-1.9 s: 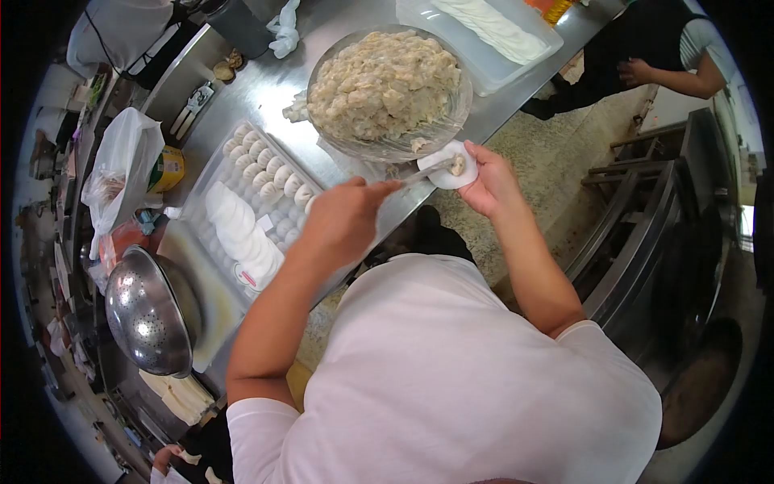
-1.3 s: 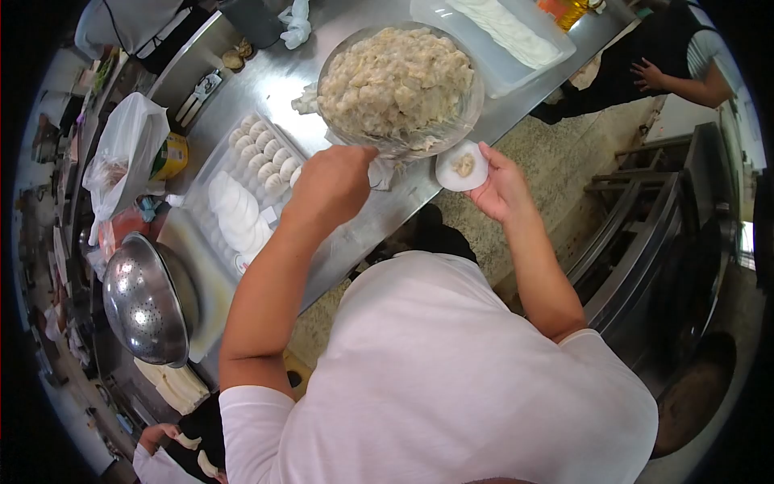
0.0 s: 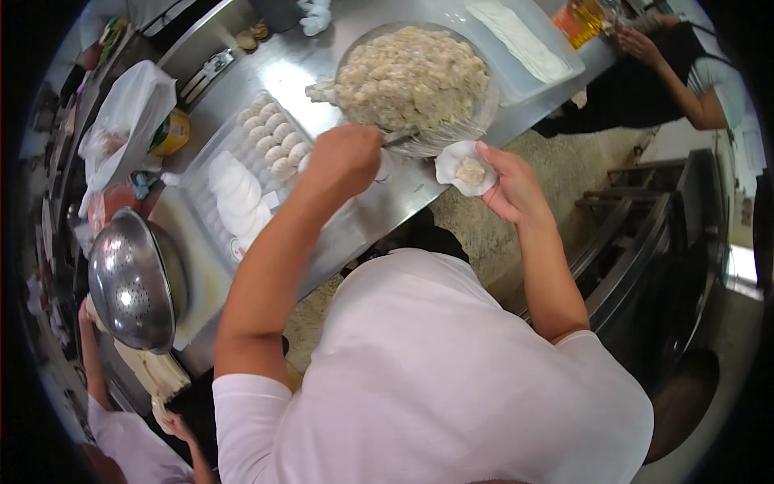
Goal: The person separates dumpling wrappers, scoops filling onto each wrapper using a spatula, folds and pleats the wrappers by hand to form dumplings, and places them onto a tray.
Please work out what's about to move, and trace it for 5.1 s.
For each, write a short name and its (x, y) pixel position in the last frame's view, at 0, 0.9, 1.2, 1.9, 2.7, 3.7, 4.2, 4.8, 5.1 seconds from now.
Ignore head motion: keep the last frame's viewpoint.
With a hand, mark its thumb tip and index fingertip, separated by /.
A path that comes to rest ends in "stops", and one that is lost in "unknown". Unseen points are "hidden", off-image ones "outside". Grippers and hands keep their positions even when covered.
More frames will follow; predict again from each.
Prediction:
metal spatula: (398, 139) (345, 147) stops
round white dumpling wrapper: (466, 168) (286, 224) (255, 253) (242, 289) (325, 245) (344, 221) (283, 241) (287, 221) (309, 209)
left hand: (370, 148)/(377, 137) (298, 246)/(277, 191) (258, 274)/(230, 234) (241, 315)/(221, 278) (347, 257)/(324, 227) (351, 235)/(329, 206) (270, 259)/(257, 234) (267, 236)/(257, 222) (272, 212)/(283, 177)
right hand: (481, 141)/(460, 144) (303, 234)/(288, 172) (270, 260)/(259, 208) (263, 290)/(247, 281) (346, 239)/(338, 223) (361, 222)/(361, 204) (268, 252)/(270, 239) (279, 231)/(278, 218) (309, 204)/(302, 192)

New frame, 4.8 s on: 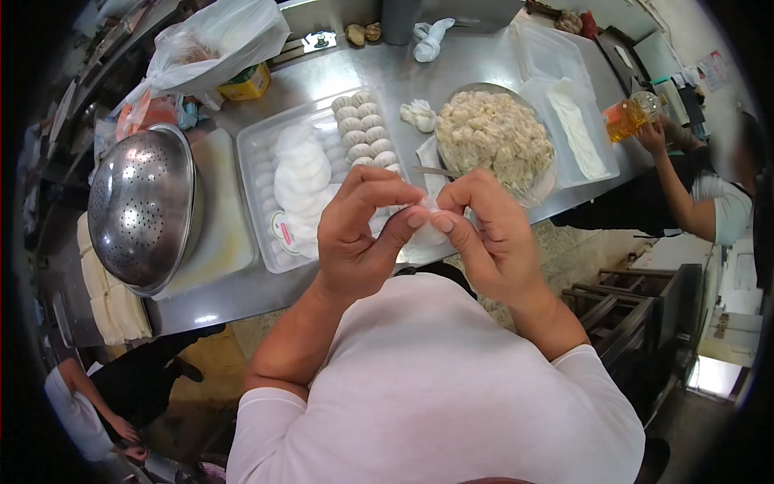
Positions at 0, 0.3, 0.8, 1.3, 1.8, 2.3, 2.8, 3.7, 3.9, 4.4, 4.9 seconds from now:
round white dumpling wrapper: (428, 212) (445, 210) (407, 188) (366, 200) (370, 179) (371, 177) (367, 182) stops
round white dumpling wrapper: hidden hidden hidden hidden hidden (298, 150) (298, 150) (301, 174) (301, 172) (303, 164) (346, 140)
left hand: (427, 216)/(420, 200) (442, 198)/(444, 174) (409, 192)/(406, 161) (375, 204)/(364, 181) (369, 186)/(371, 172) (374, 185)/(362, 165) (278, 222)/(263, 222) (269, 248)/(262, 247) (269, 246)/(262, 245) (266, 240)/(260, 239) (331, 132)/(334, 113)
right hand: (440, 217)/(441, 205) (463, 206)/(462, 194) (423, 178)/(425, 186) (398, 190)/(399, 206) (418, 215)/(416, 217) (417, 214)/(416, 210) (315, 149)/(310, 134) (304, 153)/(307, 151) (306, 154)/(307, 151) (293, 127)/(290, 132) (359, 99)/(344, 103)

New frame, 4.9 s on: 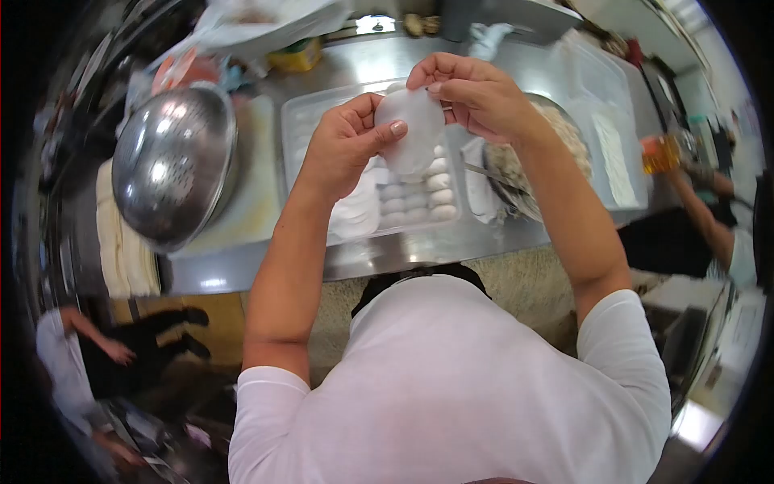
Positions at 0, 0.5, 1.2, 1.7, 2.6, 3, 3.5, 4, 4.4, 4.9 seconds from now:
metal spatula: (493, 177) (542, 195) (504, 165) (508, 169) (540, 219) (523, 196) (557, 243) (521, 192) (490, 169) (490, 169)
round white dumpling wrapper: (409, 127) (548, 230) (539, 253) (538, 246) (541, 237) (542, 239) (548, 241) (553, 244) (548, 202) (522, 213)
left hand: (399, 117)/(400, 98) (540, 191)/(544, 173) (486, 171)/(497, 163) (487, 174)/(500, 167) (505, 214)/(519, 214) (497, 181)/(510, 180) (518, 226)/(540, 228) (497, 182)/(508, 178) (542, 183)/(541, 193) (542, 240)/(544, 199)
right hand: (432, 89)/(415, 90) (574, 217)/(554, 203) (559, 239)/(546, 234) (563, 233)/(548, 227) (568, 227)/(551, 216) (568, 229)/(553, 218) (578, 231)/(557, 221) (578, 230)/(560, 222) (567, 209)/(556, 193) (550, 239)/(565, 188)

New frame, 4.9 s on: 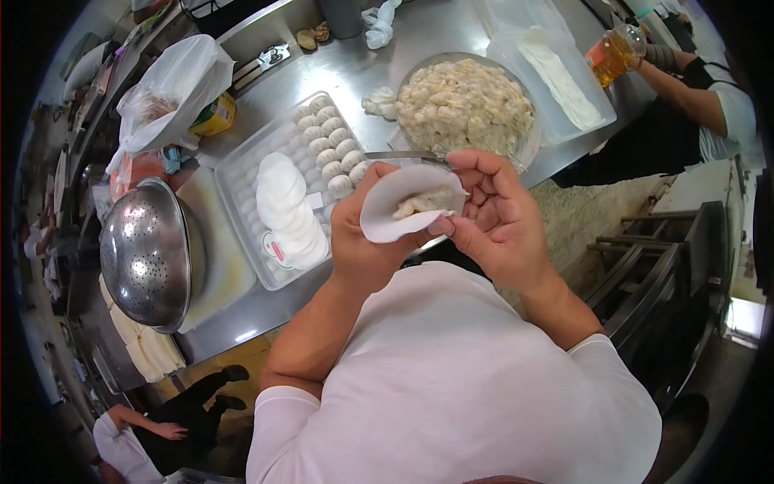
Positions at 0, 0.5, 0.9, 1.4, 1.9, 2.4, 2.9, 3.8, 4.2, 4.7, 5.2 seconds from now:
round white dumpling wrapper: (411, 202) (367, 236) (333, 270) (308, 298) (359, 295) (425, 243) (383, 261) (290, 287) (367, 281) (355, 224) (329, 213)
left hand: (443, 223)/(430, 177) (399, 253)/(381, 204) (369, 288)/(346, 244) (352, 317)/(325, 279) (400, 306)/(370, 270) (454, 253)/(425, 222) (398, 274)/(376, 246) (290, 288)/(276, 272) (360, 283)/(344, 265) (338, 221)/(344, 193) (333, 215)/(319, 197)
right hand: (448, 220)/(452, 154) (417, 232)/(421, 206) (378, 263)/(367, 251) (356, 292)/(340, 280) (395, 287)/(384, 277) (454, 235)/(452, 222) (404, 257)/(399, 242) (301, 284)/(298, 273) (369, 271)/(357, 260) (370, 225)/(371, 217) (356, 200)/(369, 212)

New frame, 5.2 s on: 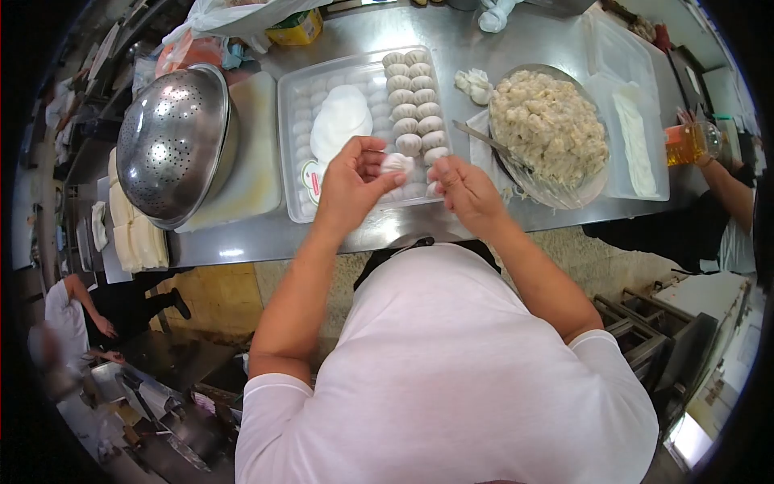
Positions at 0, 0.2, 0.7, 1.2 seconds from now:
left hand: (401, 171)/(392, 148) (400, 172)/(395, 151) (411, 166)/(405, 142) (324, 161)/(305, 157)
right hand: (431, 166)/(436, 183) (444, 175)/(449, 184) (462, 183)/(467, 189) (354, 121)/(355, 111)

